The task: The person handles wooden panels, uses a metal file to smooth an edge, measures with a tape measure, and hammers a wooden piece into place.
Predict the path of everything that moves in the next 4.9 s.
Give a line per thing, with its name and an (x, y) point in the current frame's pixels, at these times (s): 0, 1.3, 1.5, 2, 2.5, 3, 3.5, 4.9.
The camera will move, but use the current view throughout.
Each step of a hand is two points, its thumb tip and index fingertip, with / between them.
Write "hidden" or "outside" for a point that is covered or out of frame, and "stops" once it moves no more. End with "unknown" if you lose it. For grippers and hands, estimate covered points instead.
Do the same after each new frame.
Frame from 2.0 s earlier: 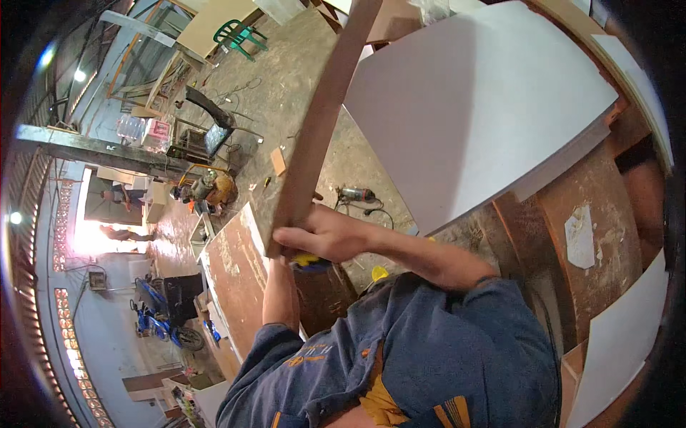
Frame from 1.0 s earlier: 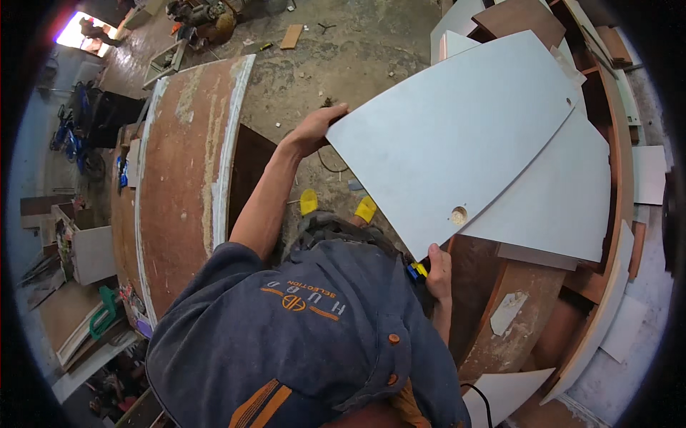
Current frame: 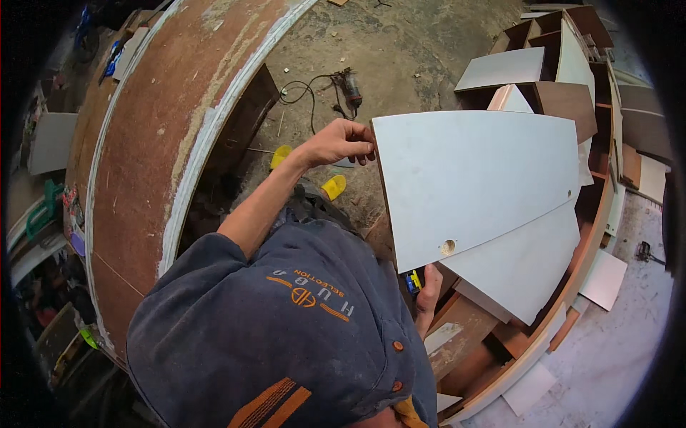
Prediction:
white laminated wooden panel with hinge holes: (472, 180) (483, 159) (483, 147) (464, 131) (470, 114) (477, 61) (537, 33) outside
yellow and blue tape measure: (413, 281) (353, 228) (334, 192) (385, 165) (414, 165) (427, 99) hidden outside
left hand: (371, 148)/(376, 149) (367, 96)/(376, 102) (368, 55)/(374, 68) (385, 7)/(379, 16) (422, 10)/(411, 16) outside outside outside
right hand: (431, 263)/(414, 266) (370, 206)/(347, 217) (354, 167)/(333, 187) (407, 150)/(390, 144) (433, 156)/(429, 149) (445, 86)/(441, 85) (495, 13)/(496, 14) outside

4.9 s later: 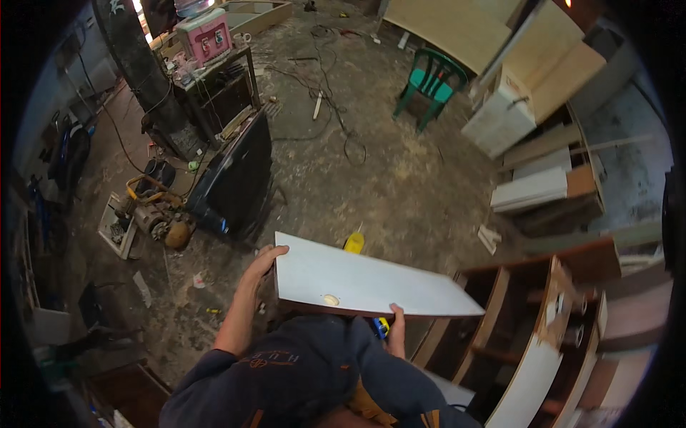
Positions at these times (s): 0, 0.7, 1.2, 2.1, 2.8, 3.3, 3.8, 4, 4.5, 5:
white laminated wooden panel with hinge holes: (364, 284) (384, 121) (360, 52) (361, 16) outside outside outside outside outside outside
yellow and blue tape measure: (382, 326) (404, 148) (380, 77) (375, 28) (371, 9) outside outside outside outside outside
left hand: (286, 246)/(288, 251) (329, 100)/(334, 110) (330, 26)/(328, 36) (345, 1)/(342, 7) outside outside outside outside outside outside
right hand: (394, 304)/(384, 303) (409, 131)/(399, 141) (385, 67)/(376, 73) (378, 24)/(374, 27) (373, 6)/(369, 8) outside outside outside outside outside

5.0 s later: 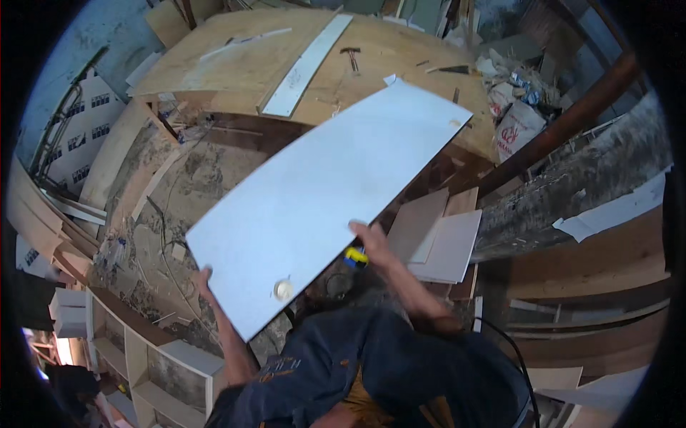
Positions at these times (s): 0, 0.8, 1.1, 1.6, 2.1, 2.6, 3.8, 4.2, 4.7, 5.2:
white laminated wooden panel with hinge holes: (322, 198) (363, 100) (364, 83) (351, 66) (331, 40) (335, 47) (368, 85) (364, 63) (359, 64) (359, 69)
yellow and blue tape measure: (356, 257) (383, 118) (381, 95) (361, 69) (360, 94) (387, 102) hidden hidden (389, 100) (389, 100)
left hand: (207, 268)/(221, 251) (288, 148)/(292, 153) (301, 127)/(309, 135) (300, 106)/(296, 126) (289, 62)/(276, 59) (290, 68)/(271, 66) (293, 110)/(294, 120) (295, 66)/(288, 74) (306, 50)/(295, 59) (305, 64)/(300, 70)
right hand: (351, 223)/(344, 234) (377, 96)/(378, 113) (374, 72)/(376, 91) (352, 53)/(354, 63) (352, 83)/(353, 80) (381, 94)/(378, 92) (395, 81)/(385, 86) (396, 80)/(379, 84) (393, 82)/(383, 95) (396, 85)/(393, 97)

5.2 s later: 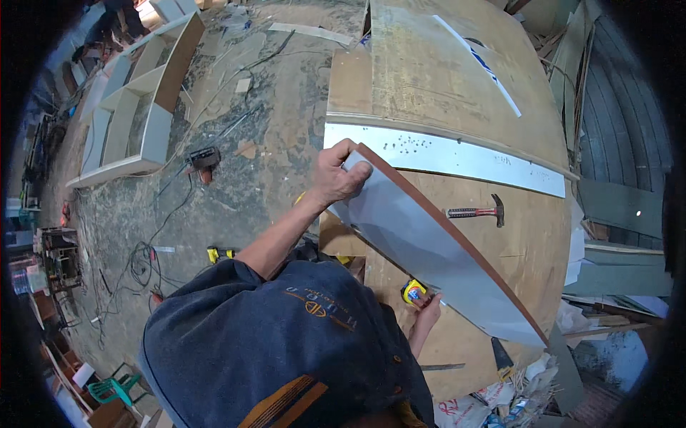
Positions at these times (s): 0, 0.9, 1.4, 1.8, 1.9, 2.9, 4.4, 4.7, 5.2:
white laminated wooden panel with hinge holes: (434, 246) (440, 266) (434, 253) (422, 228) (429, 236) (417, 224) (444, 265) stops
L-shaped metal try square: (441, 367) (441, 367) (441, 367) (441, 367) (441, 367) (441, 367) (440, 365) (452, 345) (498, 283)
left hand: (368, 163)/(362, 158) (245, 67)/(245, 81) (245, 47)/(242, 46) (323, 80)/(324, 75) (355, 106)/(354, 104) (348, 153)/(334, 161) (451, 282)/(450, 261) (456, 279)/(450, 256) (458, 277)/(451, 254)
right hand: (442, 295)/(429, 292) (496, 315)/(509, 319) (504, 320)/(508, 317) (490, 296)/(501, 293) (488, 294)/(501, 290) (476, 279)/(483, 272) (421, 359)/(423, 368) (433, 346)/(438, 348) (466, 302)/(466, 282)

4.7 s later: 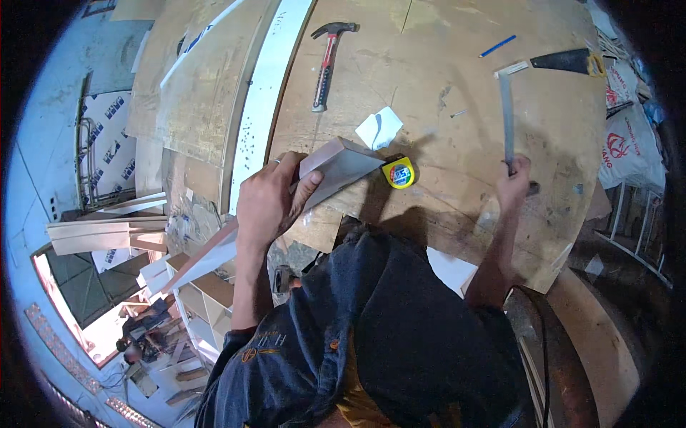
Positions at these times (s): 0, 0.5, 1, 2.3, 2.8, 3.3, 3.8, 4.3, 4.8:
white laminated wooden panel with hinge holes: (298, 188) (291, 188) (288, 190) (286, 184) (290, 190) (292, 195) (291, 195) (288, 197) (256, 235)
L-shaped metal try square: (509, 139) (329, 110) (319, 104) (318, 97) (307, 106) (295, 121) (296, 123) (303, 111) (368, 93)
left hand: (321, 174)/(297, 173) (319, 170)/(297, 168) (318, 169)/(295, 168) (318, 166)/(296, 162) (317, 173)/(299, 165) (315, 183)/(297, 172) (315, 182)/(295, 176) (321, 182)/(300, 172) (346, 193)/(325, 183)
right hand: (503, 163)/(511, 154) (364, 160)/(345, 145) (360, 154)/(340, 132) (361, 148)/(338, 130) (351, 165)/(339, 135) (343, 176)/(340, 146) (342, 169)/(341, 143) (340, 162)/(343, 146) (385, 155)/(381, 157)

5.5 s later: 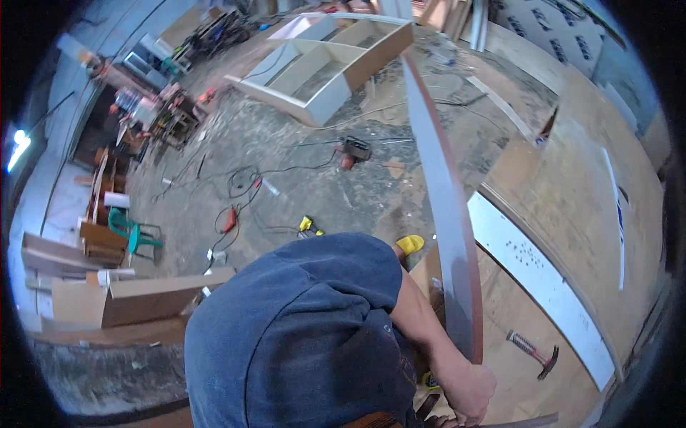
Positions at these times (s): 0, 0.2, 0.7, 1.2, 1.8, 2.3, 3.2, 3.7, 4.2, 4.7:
white laminated wooden panel with hinge holes: (452, 225) (452, 211) (454, 207) (448, 230) (450, 250) (482, 321) (481, 369) (480, 366) (468, 361) (470, 371)
L-shaped metal try square: (514, 424) (512, 423) (507, 423) (502, 422) (499, 425) (517, 419) (452, 421) outside stops
left hand: (457, 423)/(465, 414) (467, 423)/(474, 417) (468, 419)/(476, 405) (458, 414)/(471, 400) (458, 399)/(461, 396) (473, 405)/(486, 388) (477, 400)/(489, 379) (467, 402)/(480, 384) (455, 400)/(471, 386) (455, 400)/(471, 386)
right hand: (481, 420)/(479, 401) (489, 407)/(482, 388) (488, 407)/(477, 389) outside/(477, 414) outside/(460, 413) (484, 421)/(487, 397) (437, 413)/(439, 418) (475, 403)/(481, 397) (470, 411)/(473, 401) (463, 411)/(470, 411)

